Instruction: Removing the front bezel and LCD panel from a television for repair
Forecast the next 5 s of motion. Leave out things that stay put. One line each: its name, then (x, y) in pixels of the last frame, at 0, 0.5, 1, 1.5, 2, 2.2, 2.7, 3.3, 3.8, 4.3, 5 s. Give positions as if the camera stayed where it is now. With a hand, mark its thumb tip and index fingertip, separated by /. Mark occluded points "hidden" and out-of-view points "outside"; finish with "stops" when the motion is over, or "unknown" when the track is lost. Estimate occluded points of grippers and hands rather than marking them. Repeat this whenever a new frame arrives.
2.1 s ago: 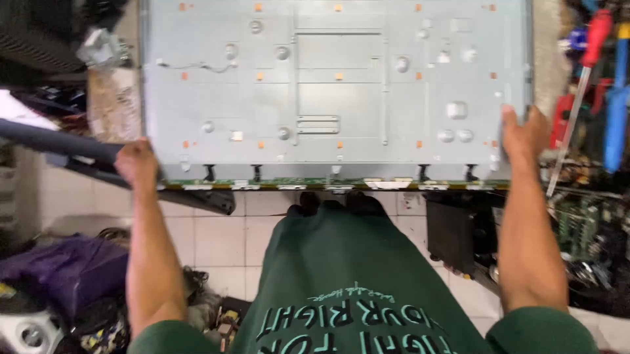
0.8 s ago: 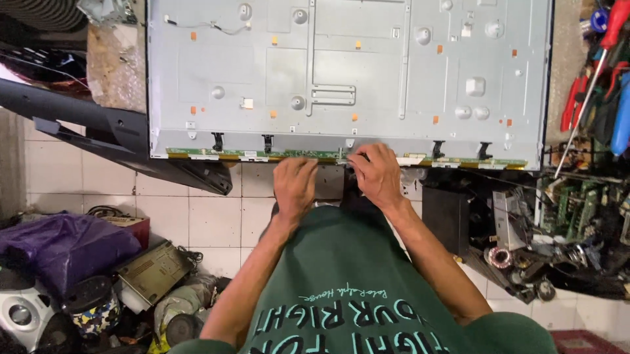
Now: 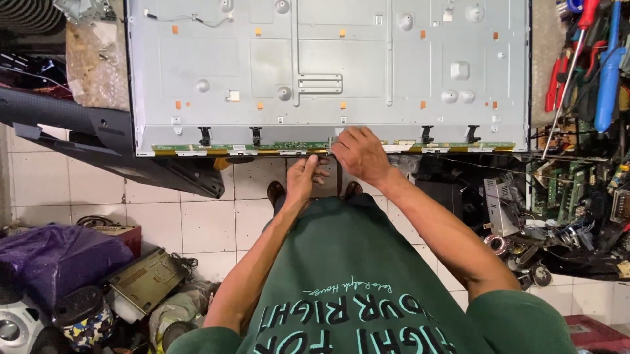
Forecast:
left hand: (313, 156)/(320, 163) (315, 158)/(322, 165) (313, 144)/(316, 141) (310, 147)/(316, 143) (312, 145)/(317, 143) (313, 144)/(317, 144) (317, 144)/(316, 144) (327, 146)/(324, 141) stops
right hand: (334, 142)/(342, 152) (332, 143)/(342, 152) (335, 143)/(344, 150) (332, 144)/(343, 149) (333, 143)/(344, 150) (332, 144)/(343, 151) (340, 141)/(341, 147) (333, 161)/(333, 157) (334, 165)/(330, 153) (333, 164)/(331, 156) (338, 166)/(341, 150)

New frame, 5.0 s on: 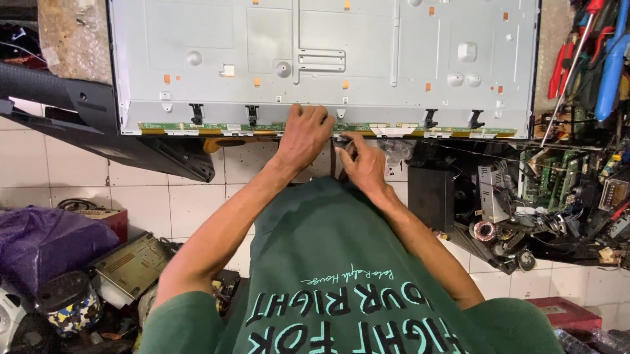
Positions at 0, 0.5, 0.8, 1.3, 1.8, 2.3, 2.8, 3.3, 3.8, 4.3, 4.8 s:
red utility knife: (558, 71) (558, 71) (558, 71) (558, 71) (571, 55) (600, 47) (374, 132) (344, 142) (345, 144) (363, 155) (409, 153)
left hand: (326, 128)/(326, 127) (332, 128)/(330, 130) (317, 119)/(317, 122) (316, 133)/(320, 126) (303, 136)/(324, 122) (305, 137)/(322, 122) (317, 140)/(323, 149) (323, 135)/(322, 145) (340, 147)/(343, 145) (355, 152)/(355, 157) (327, 142)/(329, 142)
right hand: (339, 150)/(342, 134) (341, 149)/(345, 138) (343, 146)/(343, 136) (559, 90)/(561, 84) (556, 76)/(562, 70) (575, 70)/(594, 61) (370, 142)/(359, 124) (346, 146)/(339, 134) (352, 139)/(348, 141) (365, 165)/(360, 154) (358, 141)/(348, 136)

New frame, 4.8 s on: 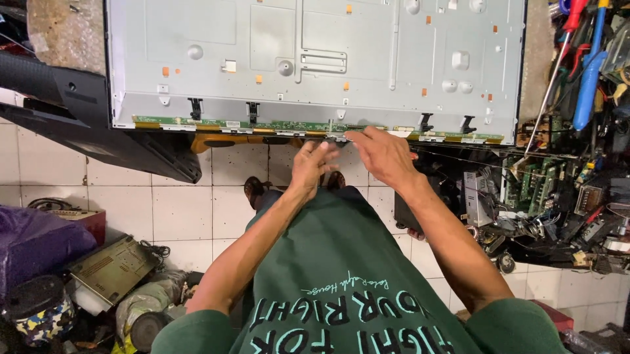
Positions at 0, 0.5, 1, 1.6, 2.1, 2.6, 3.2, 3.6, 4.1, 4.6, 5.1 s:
red utility knife: (409, 154) (403, 149) (404, 150) (402, 152) (399, 159) (396, 166) (400, 161) (400, 160) (397, 163) (404, 158) (403, 149)
left hand: (325, 143)/(326, 143) (321, 138)/(324, 145) (322, 138)/(323, 146) (325, 147)/(327, 149) (323, 126)/(325, 128) (319, 120)/(334, 126) (324, 115)/(330, 125) (326, 116)/(330, 126) (329, 117)/(329, 127) stops
right hand: (357, 143)/(347, 138) (346, 143)/(337, 140) (344, 143)/(335, 139) (344, 143)/(335, 139) (350, 147)/(337, 137) (347, 148)/(338, 139) (343, 146)/(340, 141) (344, 144)/(340, 143) (345, 147)/(339, 139) (349, 144)/(344, 144) (345, 142)/(347, 146)

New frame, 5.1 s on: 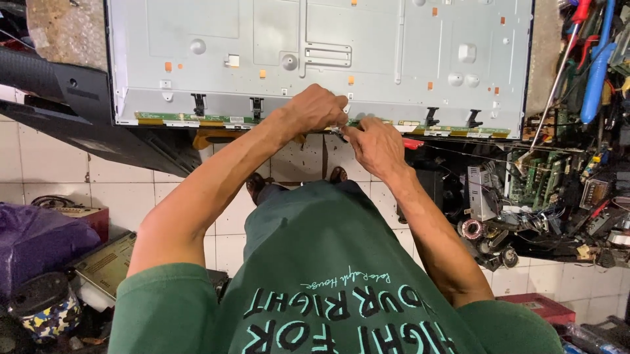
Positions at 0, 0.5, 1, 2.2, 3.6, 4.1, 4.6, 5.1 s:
red utility knife: (408, 144) (411, 144) (411, 150) (408, 143) (400, 156) (400, 155) (411, 165) (451, 186)
left hand: (336, 113)/(330, 119) (337, 118)/(337, 120) (331, 108)/(331, 108) (339, 112)/(337, 117) (339, 117)/(335, 122) (339, 121)/(337, 119) (331, 123)/(337, 119) (338, 103)/(338, 104)
right hand: (349, 137)/(351, 141) (353, 137)/(349, 137) (352, 138)/(349, 136) (347, 137)/(348, 139) (347, 140)/(341, 133) (347, 140)/(343, 136) (359, 143)/(356, 136) (406, 155)/(405, 145)

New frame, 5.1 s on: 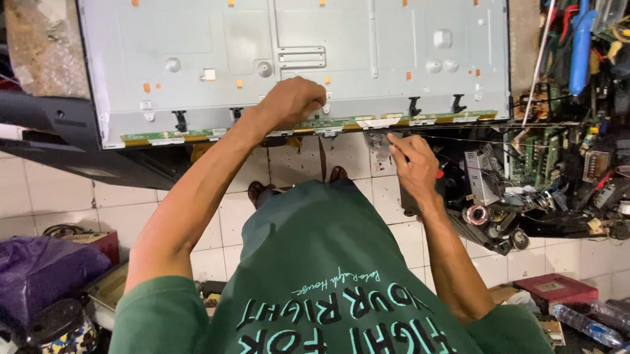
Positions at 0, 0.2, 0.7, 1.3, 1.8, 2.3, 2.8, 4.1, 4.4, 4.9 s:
red utility knife: (439, 174) (465, 172) (494, 140) (490, 137) (487, 139) (482, 142) (482, 144) (540, 131) (536, 134) (530, 137)
left hand: (318, 104)/(319, 105) (317, 98)/(319, 101) (359, 111)/(362, 111) (407, 129)/(407, 137) (406, 127)/(401, 135) (415, 131)/(413, 143) (419, 117)/(413, 123) (417, 101)/(414, 107) stops
right hand: (391, 148)/(389, 138) (416, 143)/(414, 134) (430, 128)/(425, 126) (430, 130)/(425, 128) (432, 131)/(425, 128) (431, 132)/(425, 124) (431, 130)/(429, 125) (478, 126)/(475, 127) (476, 127)/(473, 126) (472, 129)/(471, 124)

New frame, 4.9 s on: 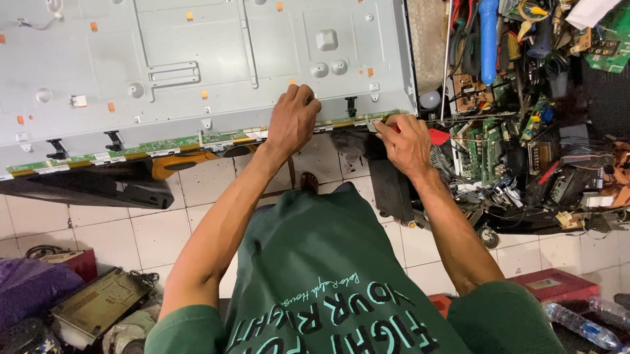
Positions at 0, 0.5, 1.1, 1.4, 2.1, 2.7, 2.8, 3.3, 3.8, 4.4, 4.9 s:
red utility knife: (435, 136) (434, 137) (433, 137) (429, 141) (426, 151) (428, 148) (428, 149) (432, 153) (428, 135) (426, 144) (423, 138)
left hand: (312, 108)/(312, 114) (342, 116)/(349, 119) (370, 115)/(364, 120) (370, 115)/(361, 119) (372, 115)/(363, 117) (372, 115)/(364, 118) (372, 118)/(363, 117) (368, 102)/(364, 105) (364, 108)/(366, 102) (325, 147)/(332, 145) (356, 155)/(370, 133)
right hand: (378, 132)/(376, 126) (378, 131)/(375, 125) (378, 132)/(375, 125) (377, 131)/(374, 125) (379, 133)/(375, 124) (377, 134)/(375, 125) (378, 134)/(375, 125) (384, 136)/(382, 124) (373, 128)/(369, 119) (370, 143)/(366, 133) (369, 130)/(368, 121)

